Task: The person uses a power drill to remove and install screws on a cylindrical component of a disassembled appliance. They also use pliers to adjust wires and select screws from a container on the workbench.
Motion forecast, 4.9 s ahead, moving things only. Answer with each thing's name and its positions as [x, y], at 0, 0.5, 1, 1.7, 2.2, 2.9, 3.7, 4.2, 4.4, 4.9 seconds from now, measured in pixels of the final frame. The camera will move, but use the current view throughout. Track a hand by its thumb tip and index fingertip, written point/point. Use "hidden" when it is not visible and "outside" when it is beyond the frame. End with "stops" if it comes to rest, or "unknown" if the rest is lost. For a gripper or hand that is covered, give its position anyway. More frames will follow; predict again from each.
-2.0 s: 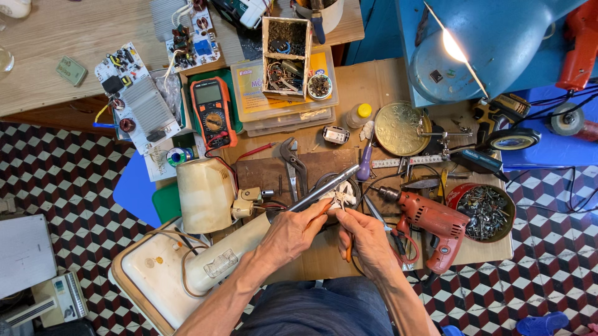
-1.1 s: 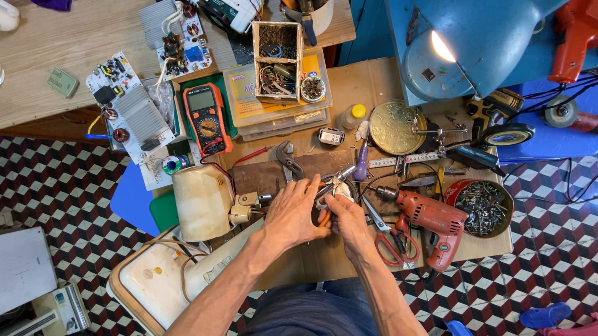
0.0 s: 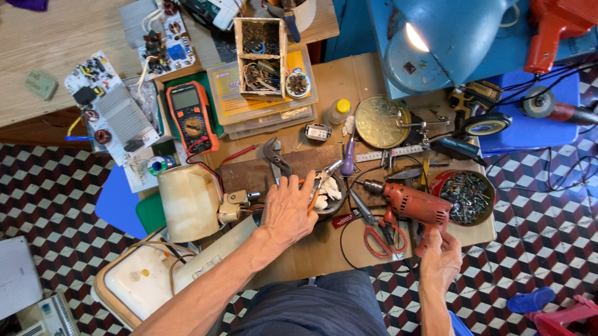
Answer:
red power drill: [420, 210] [423, 213] [499, 254] [389, 205] [385, 199] [351, 177] [342, 180] [336, 183] [327, 181] [321, 183]
cream lamp base with column and chrome tube: [210, 259] [207, 276] [209, 269] [216, 265] [217, 263] [216, 264] [219, 262] [224, 256] [224, 256] [226, 262]
left hand: [308, 214]/[308, 172] [317, 197]/[309, 181] [310, 192]/[309, 174] [317, 191]/[313, 177] [317, 191]/[312, 178] [317, 187]/[313, 177] [318, 184]/[314, 171] [323, 183]/[320, 171] [325, 184]/[321, 173] [323, 188]/[318, 178]
right hand: [429, 227]/[433, 229] [432, 227]/[430, 226] [504, 268]/[499, 226] [404, 215]/[412, 186] [399, 208]/[407, 182] [364, 192]/[376, 131] [344, 189]/[375, 149] [337, 191]/[374, 157] [334, 191]/[369, 153] [341, 196]/[352, 151]

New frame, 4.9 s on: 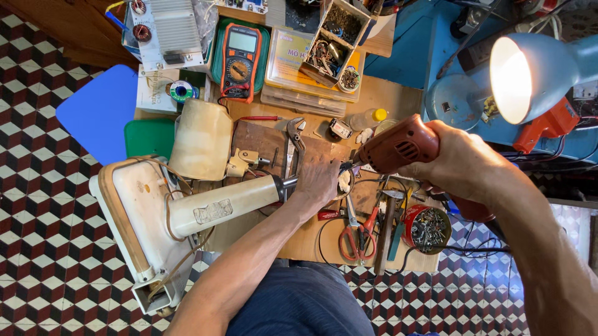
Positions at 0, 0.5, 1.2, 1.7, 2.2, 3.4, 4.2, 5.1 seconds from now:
left hand: [332, 177]/[332, 166] [331, 175]/[331, 167] [336, 177]/[334, 165] [339, 183]/[335, 169] stops
right hand: [399, 174]/[414, 143] [404, 174]/[419, 145] [414, 182]/[412, 137] [421, 174]/[420, 138] [411, 178]/[421, 150] [404, 174]/[412, 153] [401, 167]/[414, 157] [427, 181]/[417, 140]

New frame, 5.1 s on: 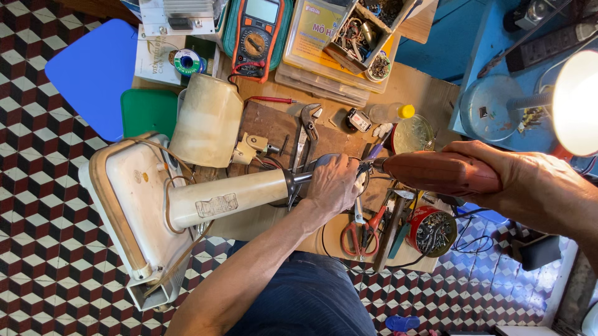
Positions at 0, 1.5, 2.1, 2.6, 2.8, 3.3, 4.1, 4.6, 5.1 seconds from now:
red power drill: [441, 174] [453, 163] [452, 163] [440, 158] [440, 159] [439, 159] [439, 158] [494, 254] [412, 245]
cream lamp base with column and chrome tube: [213, 203] [221, 206] [221, 205] [220, 204] [221, 204] [221, 203] [218, 203] [213, 197] [234, 210]
left hand: [352, 185]/[350, 169] [360, 184]/[355, 166] [366, 186]/[354, 169] [362, 185]/[354, 168] [361, 183]/[355, 166] [359, 183]/[354, 169] [357, 183]/[352, 168] [355, 178]/[351, 163] [363, 191]/[365, 172]
right hand: [455, 205]/[451, 155] [450, 166]/[460, 153] [446, 164]/[458, 155] [433, 173]/[444, 143] [429, 170]/[438, 145] [431, 173]/[448, 145] [427, 170]/[439, 145] [508, 255]/[511, 244] [432, 238]/[410, 229]

